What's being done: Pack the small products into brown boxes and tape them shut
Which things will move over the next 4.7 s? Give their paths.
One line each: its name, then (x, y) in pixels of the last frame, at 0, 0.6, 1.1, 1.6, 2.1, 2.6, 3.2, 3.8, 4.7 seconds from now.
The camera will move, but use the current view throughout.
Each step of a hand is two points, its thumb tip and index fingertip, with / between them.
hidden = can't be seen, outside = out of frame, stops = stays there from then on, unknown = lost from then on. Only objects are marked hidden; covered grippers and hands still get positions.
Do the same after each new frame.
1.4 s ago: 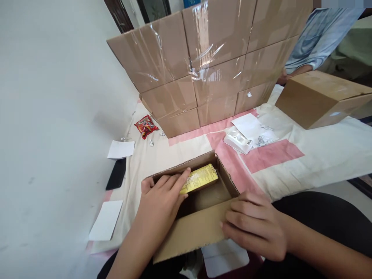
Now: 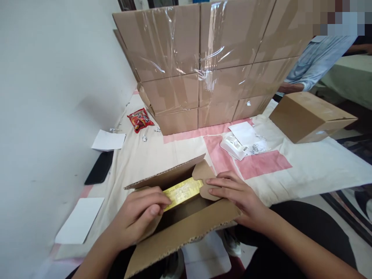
long brown cardboard box: (181, 211) (178, 195) (180, 192) (178, 186) (177, 173) (177, 176) (170, 176) stops
yellow product carton: (181, 193) (179, 189) hidden hidden hidden hidden hidden hidden (173, 168)
left hand: (157, 203)/(169, 206) (139, 209)/(155, 200) (167, 232)/(171, 196) (165, 211)/(162, 189) (164, 189)/(164, 167) (165, 198)/(167, 169) (201, 205)/(210, 196) (232, 136)/(229, 137) (231, 136)/(231, 138)
right hand: (218, 208)/(209, 193) (211, 179)/(209, 161) (205, 176)/(203, 158) (244, 137)/(240, 139) (249, 148)/(241, 147) (247, 149)/(232, 140) (242, 151)/(233, 140) (251, 153)/(250, 134) (252, 150)/(246, 132)

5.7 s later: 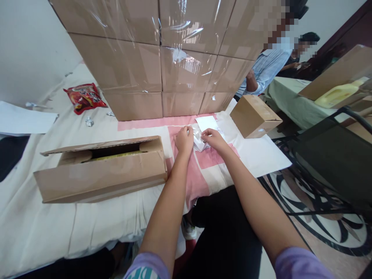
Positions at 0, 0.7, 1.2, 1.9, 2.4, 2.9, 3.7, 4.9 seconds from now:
white tape dispenser: (198, 139) (198, 139) (197, 139) (198, 141) (197, 142) (197, 142) (197, 143) (191, 135)
left hand: (189, 128)/(193, 131) (190, 127)/(193, 132) (190, 128)/(193, 131) (191, 130)/(193, 130) (190, 131)/(193, 131) (197, 136)/(198, 134) (196, 133)/(197, 134) (190, 128)/(187, 127)
right hand: (202, 138)/(202, 136) (203, 139)/(201, 138) (194, 139)/(196, 133) (199, 142)/(196, 133) (200, 138)/(200, 136) (199, 138)/(199, 135) (198, 138)/(199, 137) (193, 134)/(193, 133)

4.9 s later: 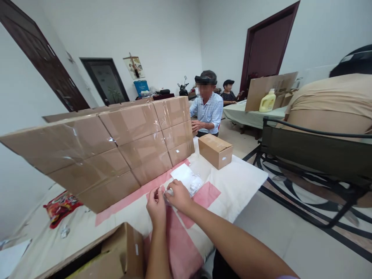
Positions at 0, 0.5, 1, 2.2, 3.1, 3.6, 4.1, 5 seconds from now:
white tape dispenser: (166, 195) (169, 193) (169, 193) (170, 191) (172, 199) (176, 197) stops
strip of clear tape: hidden hidden hidden hidden (166, 187) (176, 190) (188, 198) (189, 200)
left hand: (160, 190)/(159, 188) (167, 191)/(166, 192) (164, 191)/(164, 192) (164, 191)/(161, 184) (163, 190)/(147, 183) (184, 202)/(169, 182) stops
right hand: (166, 194)/(167, 191) (168, 193)/(167, 190) (166, 194)/(168, 189) (170, 195)/(168, 190) (170, 190)/(167, 191) (179, 193)/(176, 197) (192, 199)/(192, 204) (194, 201)/(194, 203)

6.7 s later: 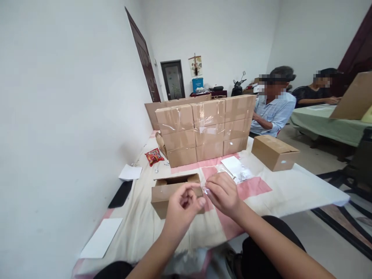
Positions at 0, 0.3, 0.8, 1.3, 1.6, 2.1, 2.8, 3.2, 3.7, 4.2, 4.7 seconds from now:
strip of clear tape: (201, 188) (182, 189) (162, 194) (173, 183) (174, 184) (176, 185) (180, 184) (180, 184) hidden hidden hidden
white sheet with clump of labels: (235, 168) (235, 168) (235, 168) (235, 168) (235, 168) (235, 168) (234, 167) (228, 170) (219, 178) (223, 201) (223, 202)
left hand: (203, 193)/(199, 187) (182, 193)/(181, 185) (161, 188)/(166, 190) (169, 190)/(171, 188) (172, 188)/(170, 179) (172, 186)/(169, 181) (144, 187)/(142, 185) (153, 187)/(153, 186) (208, 215)/(212, 216) (210, 213)/(208, 205) (214, 215)/(209, 215)
right hand: (207, 189)/(203, 190) (191, 192)/(187, 193) (179, 191)/(180, 176) (182, 196)/(180, 184) (182, 195)/(180, 184) (182, 196)/(181, 184) (237, 171)/(241, 174) (229, 166)/(230, 169) (218, 189)/(220, 184) (213, 213)/(212, 205) (216, 214)/(212, 206)

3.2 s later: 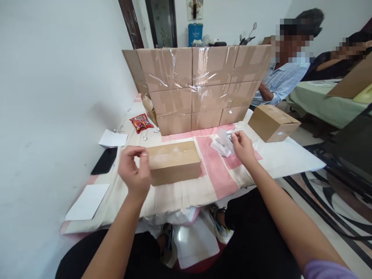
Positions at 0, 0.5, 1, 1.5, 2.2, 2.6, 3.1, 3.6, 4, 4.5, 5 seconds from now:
white sheet with clump of labels: (227, 139) (218, 146) (220, 168) (221, 170) (220, 169) (219, 169) (252, 138) (259, 128) (236, 129) (226, 121) (226, 121)
small white label sticker: hidden hidden hidden hidden (207, 181) (209, 186) (209, 183) (208, 183) (204, 180) (201, 177) (202, 168)
left hand: (144, 152)/(143, 150) (209, 182)/(213, 183) (207, 179)/(205, 172) (212, 181)/(206, 180) (209, 181)/(204, 191) (210, 188)/(202, 195) (209, 184)/(203, 194) (210, 184)/(204, 194) (205, 182)/(201, 192) (202, 181)/(199, 188) unknown
right hand: (232, 134)/(232, 137) (218, 156)/(222, 152) (211, 179)/(210, 172) (213, 179)/(210, 173) (215, 176)/(216, 181) (221, 168)/(221, 172) (267, 137)/(275, 137) (252, 133)/(250, 132) (234, 141)/(233, 139) (203, 176)/(204, 178) (202, 169)/(203, 170)

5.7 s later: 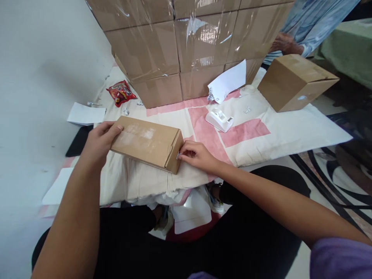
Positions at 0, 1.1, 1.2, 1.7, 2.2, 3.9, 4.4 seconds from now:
long brown cardboard box: (147, 144) (151, 146) (151, 145) (149, 145) (149, 144) (330, 111) (320, 101)
left hand: (125, 127)/(122, 126) (125, 125)/(126, 125) (125, 125)/(126, 126) (124, 125)/(126, 127) (120, 121)/(120, 118) unknown
right hand: (179, 158)/(182, 158) (183, 157)/(182, 157) (183, 157)/(182, 157) (179, 166)/(184, 143) (172, 184)/(183, 132) (316, 132)/(367, 124) (302, 121)/(340, 109)

